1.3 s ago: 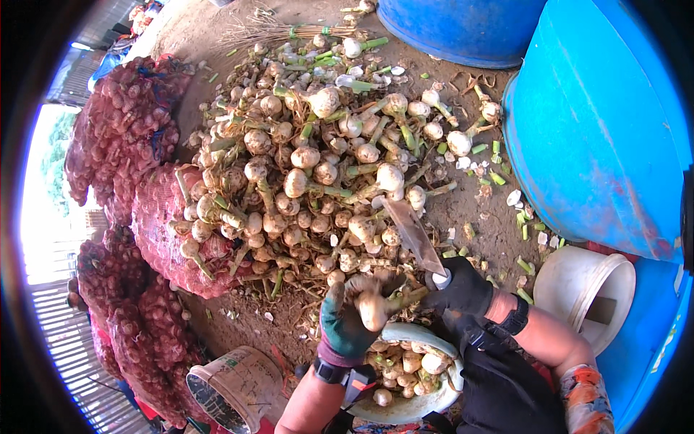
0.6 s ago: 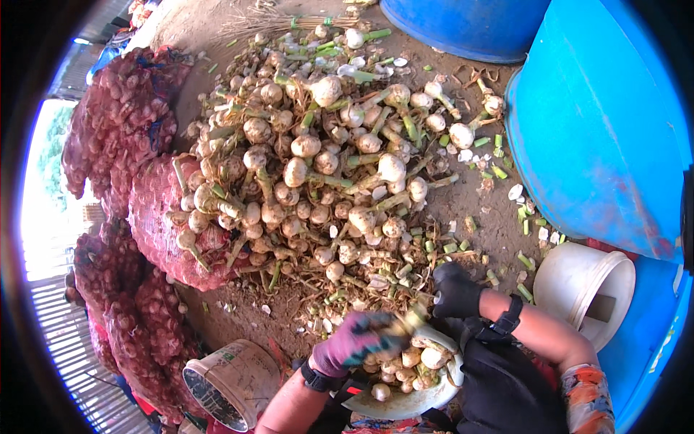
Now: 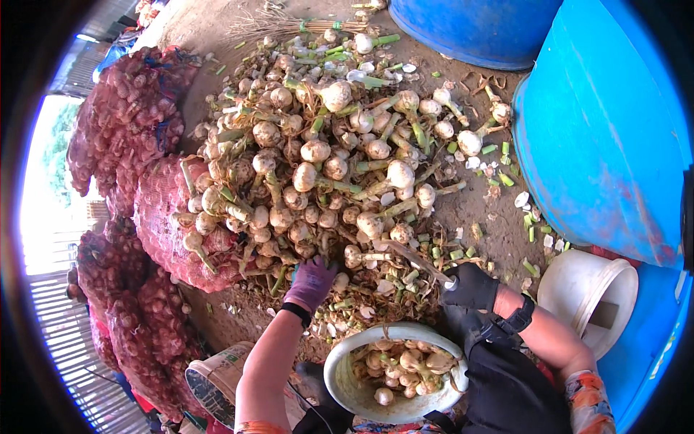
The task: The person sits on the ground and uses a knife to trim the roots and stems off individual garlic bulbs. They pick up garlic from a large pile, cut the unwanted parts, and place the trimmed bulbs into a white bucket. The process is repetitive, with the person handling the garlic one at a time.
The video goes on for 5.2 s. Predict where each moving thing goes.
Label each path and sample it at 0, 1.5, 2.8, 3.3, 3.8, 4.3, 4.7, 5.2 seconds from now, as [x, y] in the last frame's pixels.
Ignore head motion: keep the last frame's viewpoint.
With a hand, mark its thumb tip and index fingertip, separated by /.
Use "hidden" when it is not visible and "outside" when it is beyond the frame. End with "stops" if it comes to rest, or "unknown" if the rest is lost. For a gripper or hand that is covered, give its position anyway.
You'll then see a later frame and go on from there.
broad-bladed knife: [423, 264] [394, 325] [426, 262] [425, 262] [426, 251] [429, 232] [398, 317] [420, 295]
garlic bulb with stem: hidden [381, 305] [387, 326] hidden hidden hidden hidden hidden
garlic bulb with stem: [354, 256] [354, 256] [354, 256] [354, 256] [362, 252] [408, 285] [403, 291] [404, 314]
left hand: [324, 279]/[331, 264] [390, 323]/[398, 305] [402, 311]/[404, 311] [367, 274]/[340, 268] [377, 256]/[358, 242] [418, 302]/[401, 262] [412, 321]/[399, 269] [415, 333]/[406, 295]
right hand: [441, 300]/[447, 288] [427, 323]/[430, 313] [435, 305]/[438, 291] [442, 298]/[447, 285] [438, 293]/[444, 279] [418, 291]/[424, 284] [433, 319]/[436, 309] [443, 295]/[444, 289]

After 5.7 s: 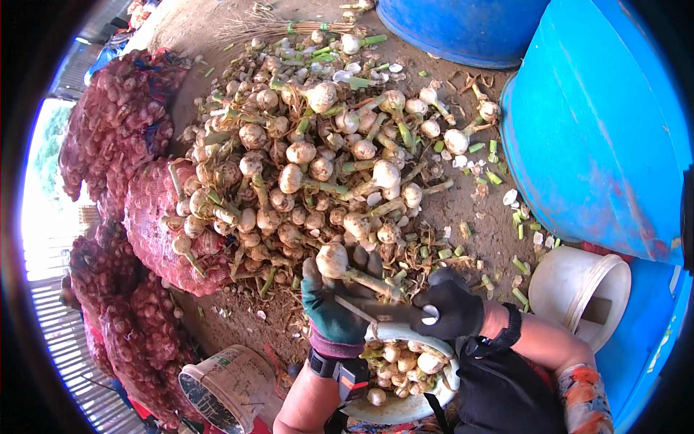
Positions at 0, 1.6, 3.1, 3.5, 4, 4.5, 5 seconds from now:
broad-bladed knife: [390, 311] [382, 298] [414, 231] [402, 260] [419, 235] [424, 226] [420, 233]
garlic bulb with stem: hidden [335, 275] [345, 297] [345, 296] hidden hidden hidden
large garlic bulb with thick stem: [357, 224] [357, 224] [357, 224] [357, 224] [360, 223] [373, 279] [368, 279]
left hand: [303, 264]/[345, 246] [350, 278]/[339, 257] [348, 294]/[363, 283] [334, 298]/[346, 276] [356, 252]/[362, 219] [379, 301]/[375, 265] [378, 296]/[358, 265]
right hand: [417, 324]/[425, 316] [412, 307]/[415, 298] [410, 297]/[417, 282] [409, 303]/[415, 292] [425, 285]/[430, 273] [430, 276]/[437, 269] [425, 285]/[434, 280]

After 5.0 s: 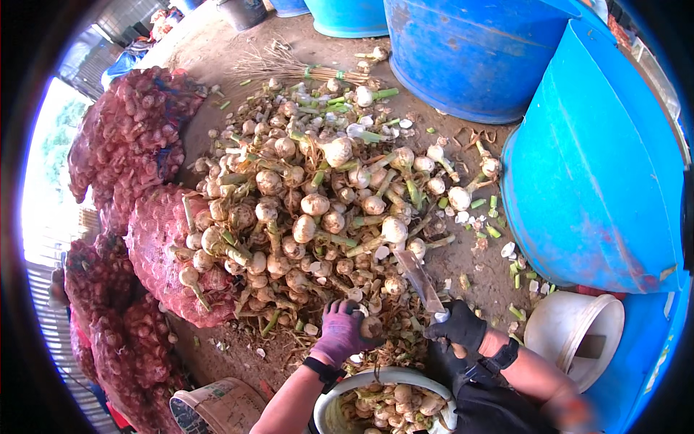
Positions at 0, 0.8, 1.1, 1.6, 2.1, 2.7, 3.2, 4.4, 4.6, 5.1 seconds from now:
broad-bladed knife: [423, 285] [389, 362] [386, 367] [384, 382] [425, 324] [395, 346] [396, 334] [408, 316] [405, 327] [371, 362]
large garlic bulb with thick stem: [371, 327] [362, 333] [366, 338] [381, 353] [400, 398] [332, 327] [339, 348] hidden hidden hidden
garlic bulb with stem: hidden hidden hidden hidden hidden hidden hidden [307, 282] [328, 304] [366, 340]
left hand: [379, 342]/[361, 312] [389, 358]/[368, 310] [387, 352]/[370, 317] [397, 365]/[386, 336] [397, 431]/[410, 379] [297, 331]/[338, 307] [318, 348]/[341, 326] [321, 292]/[297, 285] [341, 313]/[325, 292] [377, 348]/[368, 325]
right hand: [426, 333]/[434, 328] [415, 363]/[423, 351] [419, 362]/[423, 352] [424, 372]/[428, 364] [441, 333]/[444, 329] [407, 361]/[415, 356] [407, 343]/[416, 337] [422, 346]/[427, 337] [422, 346]/[426, 338] [400, 359]/[410, 352]

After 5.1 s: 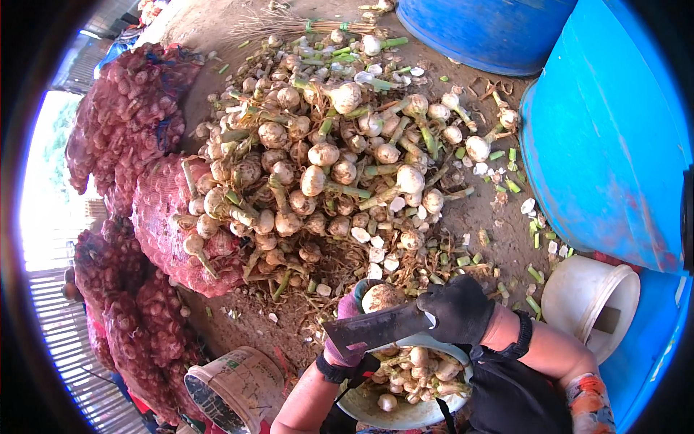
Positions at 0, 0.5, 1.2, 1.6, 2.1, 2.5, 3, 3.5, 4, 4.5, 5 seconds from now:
broad-bladed knife: [388, 324] [415, 282] [427, 246] [435, 269] [438, 278] [437, 275] [402, 297] [394, 331] [423, 264] [450, 235] [435, 308]
garlic bulb with stem: [383, 301] [382, 351] [380, 267] [379, 301] hidden hidden hidden hidden hidden hidden hidden
garlic bulb with stem: [310, 252] [310, 252] [310, 252] [310, 252] [310, 252] [314, 255] [347, 276] [394, 310] [371, 286] [399, 324] [392, 345]
left hand: [395, 309]/[385, 283] [385, 377]/[400, 328] [396, 294]/[360, 248] [393, 308]/[390, 302] [374, 346]/[375, 303] [332, 272]/[312, 253] [369, 291]/[354, 267] [389, 321]/[396, 304] [381, 288]/[376, 262] [394, 311]/[407, 297] [396, 342]/[407, 331]
right hand: [420, 322]/[430, 313] [439, 296]/[442, 290] [427, 311]/[436, 297] [431, 301]/[443, 288] [447, 305]/[454, 294] [445, 302]/[451, 291] [426, 313]/[436, 303] [426, 320]/[430, 315] [429, 319]/[445, 307] [442, 294]/[451, 286] [448, 318]/[454, 308]

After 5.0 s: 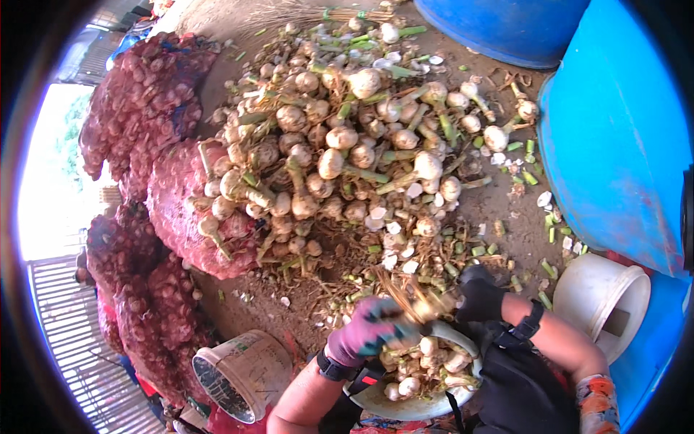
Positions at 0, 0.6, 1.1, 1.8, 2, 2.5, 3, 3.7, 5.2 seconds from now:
broad-bladed knife: [447, 298] [432, 272] [391, 317] [438, 264] [433, 262] [446, 235] [440, 259] [391, 312] [443, 241]
garlic bulb with stem: [313, 248] [317, 247] [382, 288] [403, 311] [393, 289] [392, 303] hidden hidden hidden
garlic bulb with green stem: hidden [353, 261] [353, 261] [353, 261] [353, 261] [353, 261] [353, 261] [390, 285] [393, 298]
left hand: [406, 329]/[417, 319] [320, 260]/[311, 243] [390, 310]/[384, 275] [421, 332]/[419, 303] [370, 294]/[413, 272] [405, 298]/[403, 290] [376, 293]/[366, 269] [409, 305]/[401, 275] [400, 297]/[403, 284]
right hand: [459, 309]/[465, 299] [453, 303]/[458, 292] [425, 315]/[436, 306] [454, 293]/[461, 285] [437, 317]/[439, 303] [448, 288]/[454, 279] [455, 297]/[462, 289] [433, 309]/[434, 302] [447, 300]/[450, 284]

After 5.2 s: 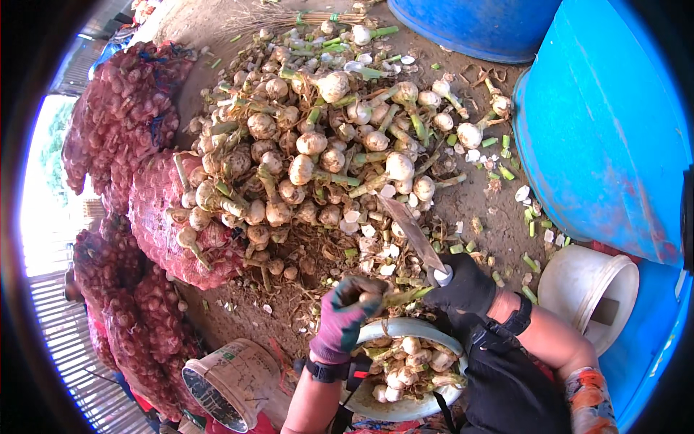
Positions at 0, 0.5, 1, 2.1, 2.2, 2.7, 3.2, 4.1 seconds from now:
broad-bladed knife: [419, 240] [411, 287] [410, 259] [411, 257] [413, 258] [359, 311] [372, 335] [408, 243]
garlic bulb with green stem: [369, 301] [351, 304] hidden hidden hidden hidden hidden hidden
garlic bulb with stem: [275, 266] [275, 266] [275, 266] hidden hidden [319, 287] [369, 307] [354, 290]
small garlic bulb: [291, 272] [291, 272] [290, 272] [273, 265] [272, 267] [269, 280] stops
left hand: [376, 299]/[379, 286] [371, 298]/[375, 291] [304, 276]/[293, 267] [276, 285]/[264, 263] [281, 272]/[273, 255] [334, 295]/[327, 275] [384, 322]/[371, 293] [338, 284]/[361, 268]
right hand: [425, 300]/[428, 283] [422, 308]/[437, 297] [429, 300]/[439, 287] [432, 299]/[440, 283] [429, 299]/[436, 285] [398, 315]/[397, 304] [412, 328]/[412, 319] [408, 307]/[421, 298]

